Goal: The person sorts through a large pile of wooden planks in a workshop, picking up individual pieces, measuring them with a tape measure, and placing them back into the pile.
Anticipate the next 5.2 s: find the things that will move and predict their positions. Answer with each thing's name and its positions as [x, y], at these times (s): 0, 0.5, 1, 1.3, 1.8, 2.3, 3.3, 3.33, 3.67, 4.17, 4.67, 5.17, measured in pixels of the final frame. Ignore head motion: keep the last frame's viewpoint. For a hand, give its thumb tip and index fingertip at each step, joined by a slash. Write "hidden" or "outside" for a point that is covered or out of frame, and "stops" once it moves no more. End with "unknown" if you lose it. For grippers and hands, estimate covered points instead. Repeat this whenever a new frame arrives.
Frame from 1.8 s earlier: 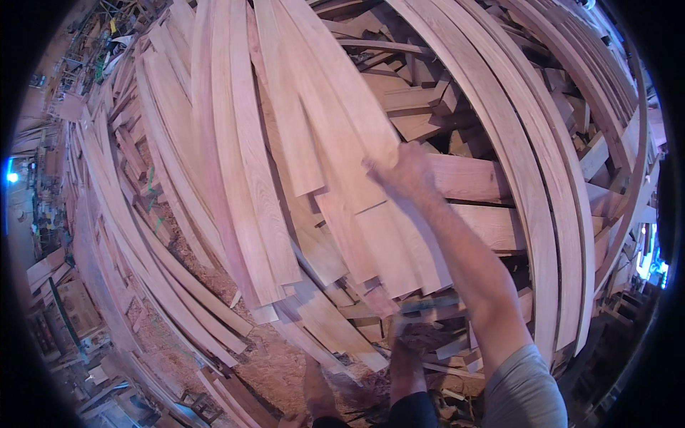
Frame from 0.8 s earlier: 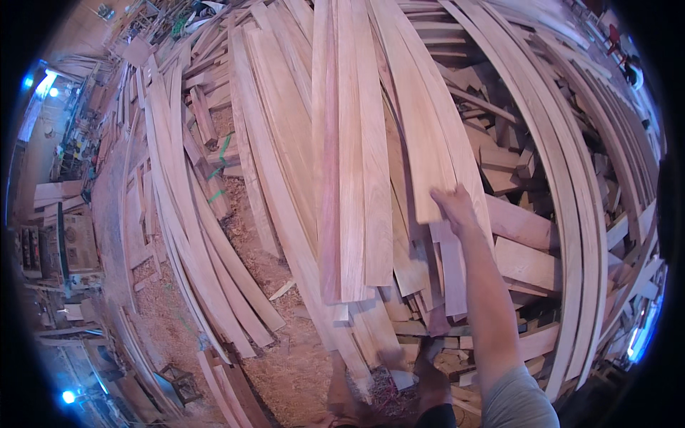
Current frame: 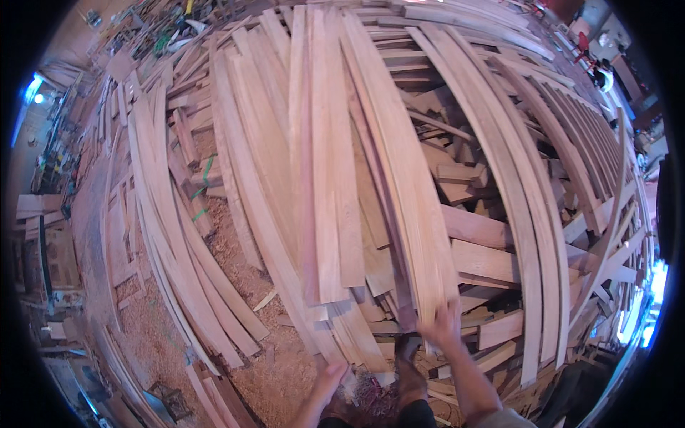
short pale wooden plank: [405, 177] [451, 223] [428, 175] [419, 173] [412, 162] [408, 177] [526, 235] [531, 236] [515, 195] stops
tan wooden plank: [417, 177] [434, 215] [390, 172] [390, 172] [390, 172] [396, 180] [526, 234] [532, 235] hidden hidden hidden hidden
long pale curved plank: [412, 164] [412, 164] [412, 164] [412, 164] [412, 164] [412, 164] [412, 164] [412, 164] [412, 164] [401, 167] [399, 188] [440, 239]
left hand: [344, 365]/[350, 368] [462, 285]/[457, 281] [471, 315]/[460, 307] [372, 359]/[368, 357] [365, 371]/[365, 369] [336, 374]/[338, 372] [524, 282]/[518, 279] [533, 279]/[525, 275] [464, 323]/[454, 319] [334, 366]/[332, 364] [361, 362]/[362, 361] [451, 325]/[452, 323]
right hand: [419, 322]/[437, 306] outside/[469, 420] [504, 323]/[517, 312] [420, 300]/[441, 286] [425, 298]/[438, 296] [408, 294]/[422, 286] outside outside/[505, 427] [488, 309]/[499, 305] [420, 261]/[439, 250] [428, 284]/[440, 282] outside

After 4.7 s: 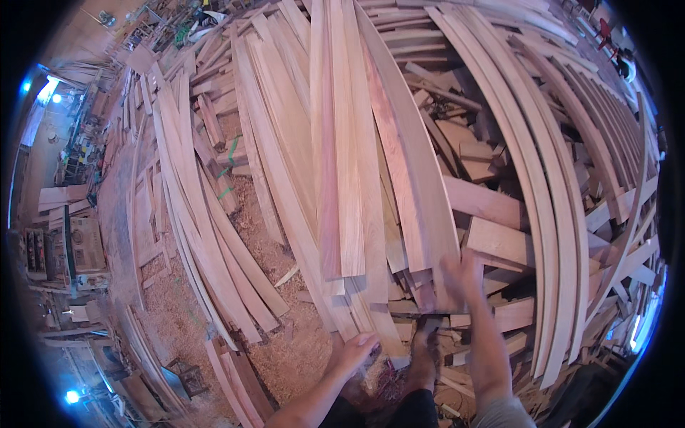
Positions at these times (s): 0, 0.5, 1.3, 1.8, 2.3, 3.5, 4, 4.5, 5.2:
long pale curved plank: [420, 160] [457, 207] [195, 231] stops
bunch of pale narrow planks: [347, 144] [347, 144] [347, 144] [350, 161] [335, 143] [503, 155] stops
purple-pink plank: [329, 150] [329, 150] [329, 150] [329, 150] [329, 150] [329, 150] [339, 150] [328, 195] [298, 204]
left hand: [376, 338]/[377, 338] [466, 302]/[468, 302] [191, 298]/[191, 299] [338, 382]/[339, 375] [294, 360]/[298, 360] [525, 280]/[510, 270] [302, 342]/[304, 339] [321, 313]/[330, 311] [296, 328]/[303, 328]
right hand: [448, 260]/[460, 260] [470, 423]/[471, 422] [302, 343]/[313, 339] [335, 255]/[365, 252] [339, 268]/[357, 264] [549, 351]/[563, 346] [334, 262]/[359, 253] [354, 346]/[353, 338] [321, 414]/[322, 409]

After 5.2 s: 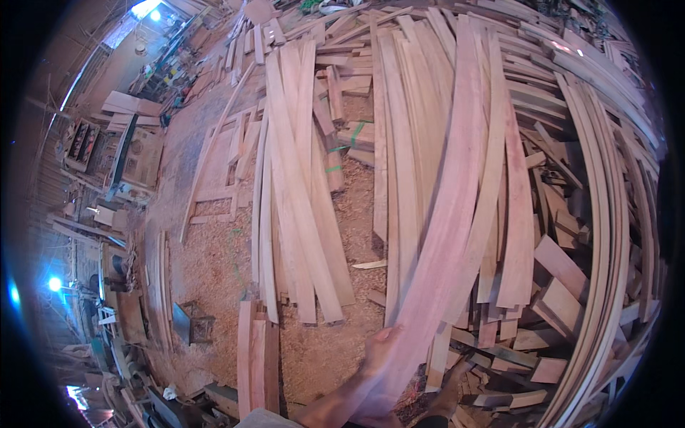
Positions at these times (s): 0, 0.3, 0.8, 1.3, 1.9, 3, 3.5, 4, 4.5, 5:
purple-pink plank: [452, 214] [359, 207] [319, 184] stops
bunch of cream planks: [489, 177] [489, 177] [457, 181] [484, 179] [527, 262] [514, 288] [527, 306] [523, 242] [586, 268] [599, 282]
left hand: [398, 327]/[400, 329] [331, 315]/[336, 317] [286, 311]/[286, 311] [408, 319]/[408, 316] [496, 303]/[502, 307] [502, 298]/[525, 310] [513, 303]/[532, 312] [524, 342]/[519, 343] [587, 357]/[583, 356] [497, 344]/[489, 344]
right hand: [365, 415]/[364, 410] [337, 411]/[337, 404] [424, 273]/[450, 277] [450, 311]/[468, 309] [493, 424]/[491, 408] [502, 359]/[518, 345] [512, 412]/[527, 405] outside unknown

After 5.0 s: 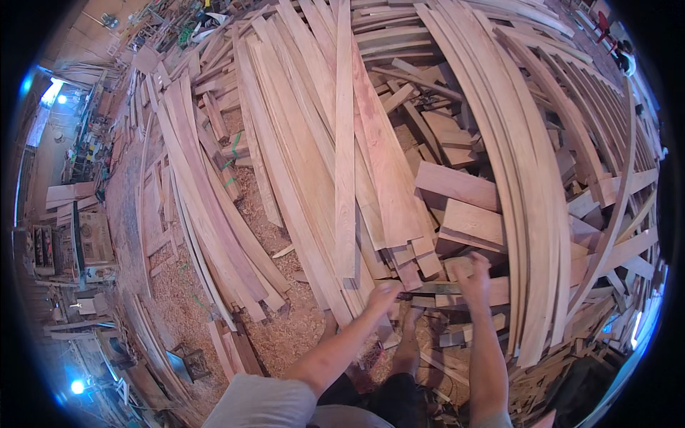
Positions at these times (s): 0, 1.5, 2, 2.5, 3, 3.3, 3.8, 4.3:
slender pale plank: [345, 144] [393, 196] [445, 197] [554, 214] [540, 183] stops
peach grained plank: [394, 150] [394, 150] [394, 150] [394, 150] [394, 150] [394, 150] [378, 140] [363, 150]
left hand: [402, 287]/[399, 288] [384, 274]/[386, 273] [435, 259]/[428, 252] [548, 242]/[538, 234] [338, 339]/[326, 338] [335, 372]/[319, 359] [324, 356]/[310, 350] [326, 358]/[311, 350]
right hand: [457, 268]/[474, 255] [401, 385]/[408, 379] [431, 395]/[448, 394] [525, 365]/[541, 361] [487, 334]/[492, 336] [403, 367]/[413, 357] [415, 238]/[437, 226] [394, 246]/[413, 240]

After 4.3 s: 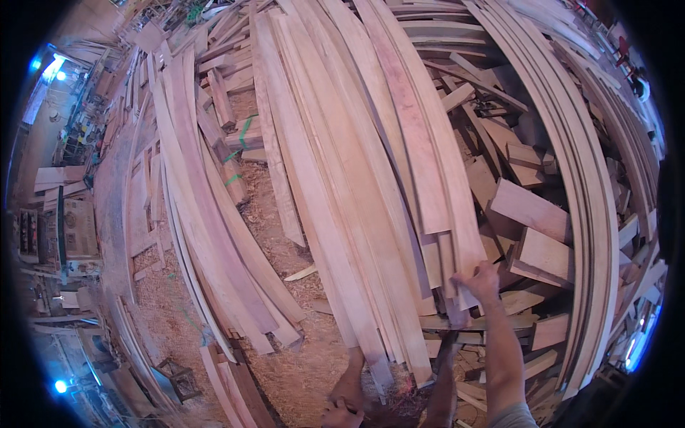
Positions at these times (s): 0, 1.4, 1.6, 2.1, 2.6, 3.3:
peach grained plank: [447, 155] [472, 194] [491, 205] [613, 282] hidden [598, 219]
wide red-streaked plank: [412, 123] [412, 123] [412, 123] [412, 123] [412, 123] [433, 150]
left hand: [360, 410]/[339, 400] [359, 411]/[338, 399] [371, 397]/[353, 385] [511, 320]/[518, 315] [631, 272]/[616, 270] [371, 419]/[361, 407]
right hand: [456, 280]/[477, 272] [455, 296]/[471, 290] [449, 368]/[466, 355] outside [572, 413]/[584, 407] [431, 229]/[458, 215]

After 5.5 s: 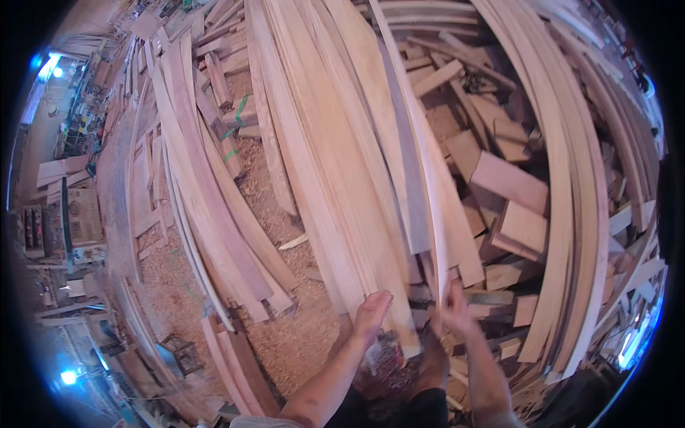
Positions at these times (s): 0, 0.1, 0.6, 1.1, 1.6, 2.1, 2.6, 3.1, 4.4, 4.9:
broad pale plank: [423, 166] [432, 187] [427, 171] [200, 225] [223, 187] [223, 187] [223, 187] [223, 187] [223, 187] hidden
pale pink grained plank: [375, 96] [375, 96] [375, 96] [375, 96] [375, 96] [396, 171] [524, 200] [580, 185] stops
wide tan plank: hidden hidden hidden [427, 168] [427, 168] [427, 168] [427, 168] [427, 168] [419, 184] [235, 205]
left hand: [389, 295]/[392, 293] [416, 268]/[423, 270] [436, 271]/[436, 265] [228, 245]/[221, 243] [302, 336]/[301, 333] [362, 296]/[370, 299] [486, 282]/[484, 276] [552, 306]/[545, 293] [416, 265]/[417, 264] [235, 264]/[239, 262]
right hand: [435, 290]/[451, 266] [442, 361]/[459, 344] [431, 402]/[445, 399] [309, 361]/[316, 353] [407, 265]/[429, 253] [385, 313]/[403, 299] [437, 422]/[449, 417] [542, 370]/[560, 359] [419, 404]/[431, 401] [314, 386]/[320, 375]

